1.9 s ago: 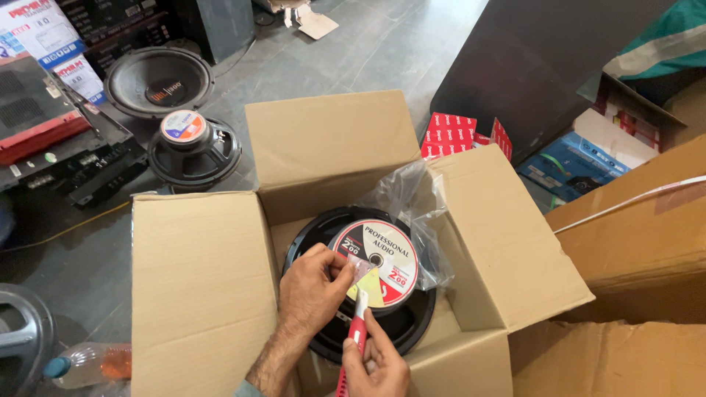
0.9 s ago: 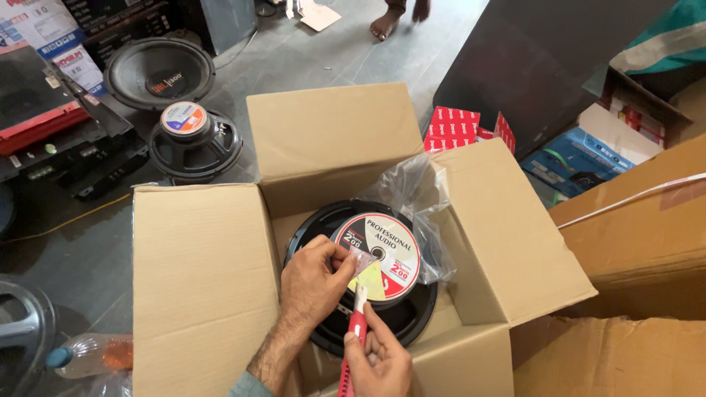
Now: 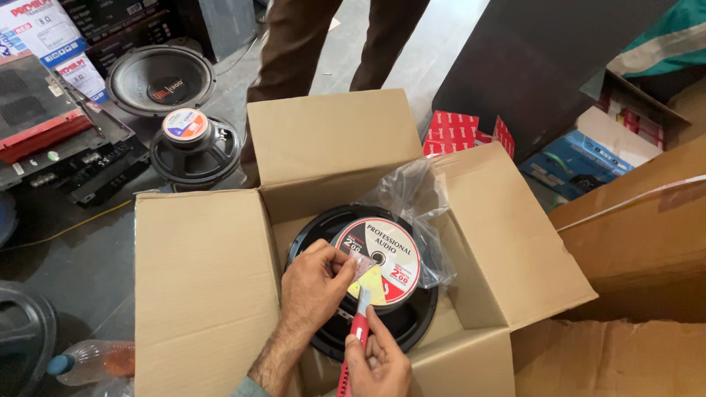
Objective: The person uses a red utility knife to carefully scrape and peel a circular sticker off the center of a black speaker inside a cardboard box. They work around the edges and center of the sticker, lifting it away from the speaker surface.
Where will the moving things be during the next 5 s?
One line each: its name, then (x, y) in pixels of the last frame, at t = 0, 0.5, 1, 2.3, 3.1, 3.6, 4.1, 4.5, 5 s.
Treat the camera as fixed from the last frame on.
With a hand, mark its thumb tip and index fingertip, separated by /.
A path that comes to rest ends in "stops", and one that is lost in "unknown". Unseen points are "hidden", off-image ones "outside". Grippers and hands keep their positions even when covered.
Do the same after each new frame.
red utility knife: (356, 340) (355, 335) (356, 338) (365, 332) (354, 331) (355, 330) (356, 332) (358, 345) (409, 381)
circular Professional Audio sticker: (377, 258) (381, 257) (380, 256) (378, 258) (378, 257) (378, 257) (377, 259) (376, 271) (331, 387)
left hand: (354, 260)/(346, 266) (357, 260)/(350, 265) (357, 259)/(350, 263) (355, 258)/(347, 262) (355, 256)/(348, 261) (354, 256)/(346, 259) (354, 257)/(348, 261) (352, 270)/(342, 278) (309, 373)/(303, 379)
right hand: (351, 337)/(370, 308) (350, 336)/(368, 308) (352, 341)/(369, 313) (356, 332)/(375, 305) (349, 333)/(367, 305) (351, 331)/(368, 303) (351, 332)/(368, 304) (352, 347)/(368, 319) (401, 377)/(397, 353)

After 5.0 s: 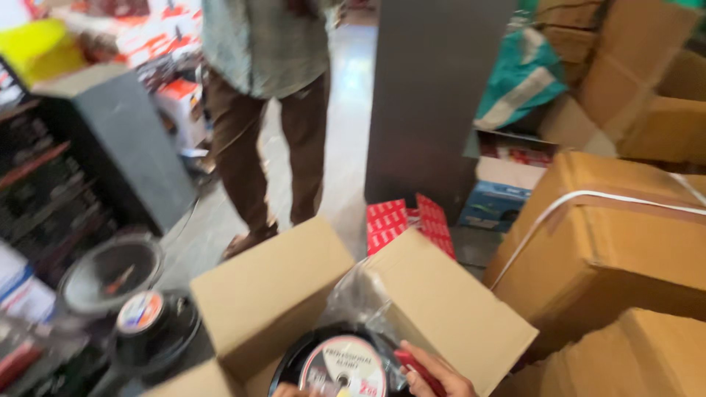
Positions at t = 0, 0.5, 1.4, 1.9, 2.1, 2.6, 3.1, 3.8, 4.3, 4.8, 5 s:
red utility knife: (424, 375) (424, 348) (423, 282) (427, 273) stops
circular Professional Audio sticker: (343, 376) (353, 346) (377, 274) (385, 262) stops
left hand: (321, 361)/(314, 366) (324, 371)/(317, 377) (350, 276)/(341, 279) (360, 259)/(353, 262) stops
right hand: (415, 371)/(411, 346) outside (408, 307)/(385, 304) (413, 290)/(390, 285) (413, 289)/(387, 278) (389, 295)/(387, 281) (386, 291)/(387, 279) stops

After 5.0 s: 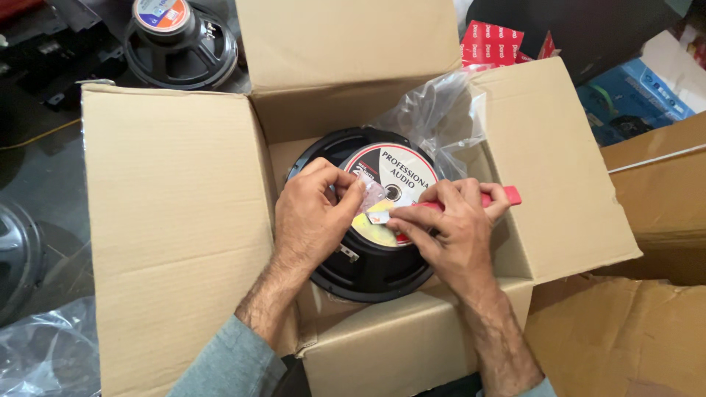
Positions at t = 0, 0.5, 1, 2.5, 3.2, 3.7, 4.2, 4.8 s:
left hand: (363, 183)/(355, 187) (363, 180)/(356, 186) (362, 180)/(355, 186) (364, 176)/(355, 180) (363, 170)/(352, 175) (361, 167)/(352, 172) (367, 165)/(358, 170) (366, 163)/(361, 164)

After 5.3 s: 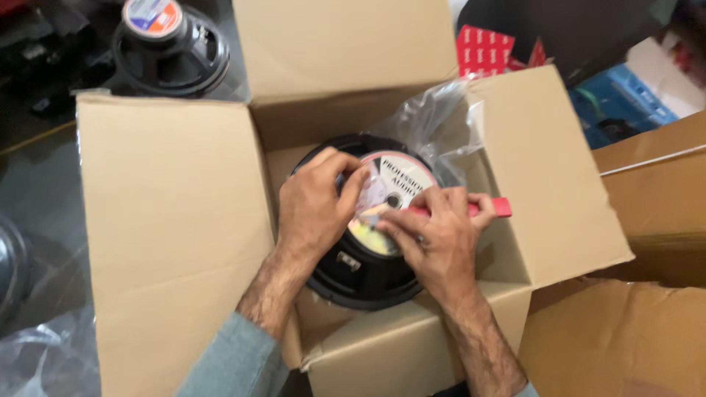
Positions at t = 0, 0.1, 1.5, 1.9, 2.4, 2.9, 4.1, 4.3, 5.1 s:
left hand: (368, 169)/(362, 171) (369, 169)/(362, 170) (359, 199)/(352, 198) (364, 196)/(354, 193) (362, 194)/(353, 194) (365, 190)/(354, 192) stops

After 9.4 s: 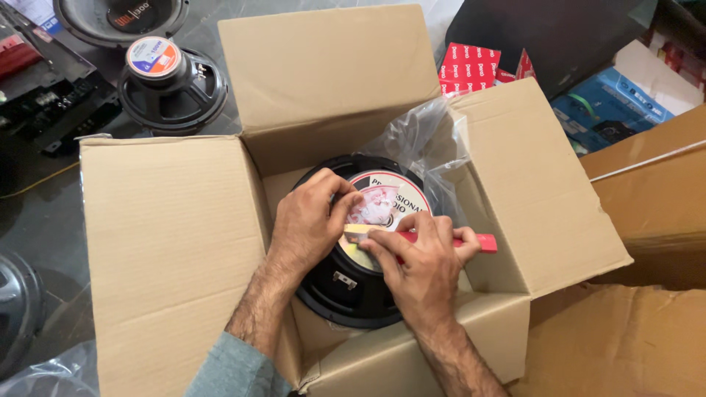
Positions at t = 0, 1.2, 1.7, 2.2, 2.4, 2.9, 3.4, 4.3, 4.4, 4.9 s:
red utility knife: (420, 239) (428, 238) (413, 241) (449, 249) (421, 243) (419, 234) (415, 230) (425, 238) (429, 238) (431, 242)
left hand: (359, 194)/(348, 195) (360, 191)/(350, 192) (358, 190)/(348, 190) (357, 190)/(348, 189) (358, 190)/(349, 189) (361, 186)/(352, 186) (361, 185)/(352, 185) (369, 181)/(357, 184) (370, 177)/(358, 183) (350, 215)/(336, 208)
right hand: (363, 240)/(370, 233) (372, 241)/(378, 233) (354, 239)/(364, 232) (389, 240)/(398, 234) (363, 242)/(373, 233) (361, 235)/(371, 228) (357, 233)/(368, 225) (371, 235)/(381, 229) (373, 235)/(382, 229) (374, 244)/(382, 234)

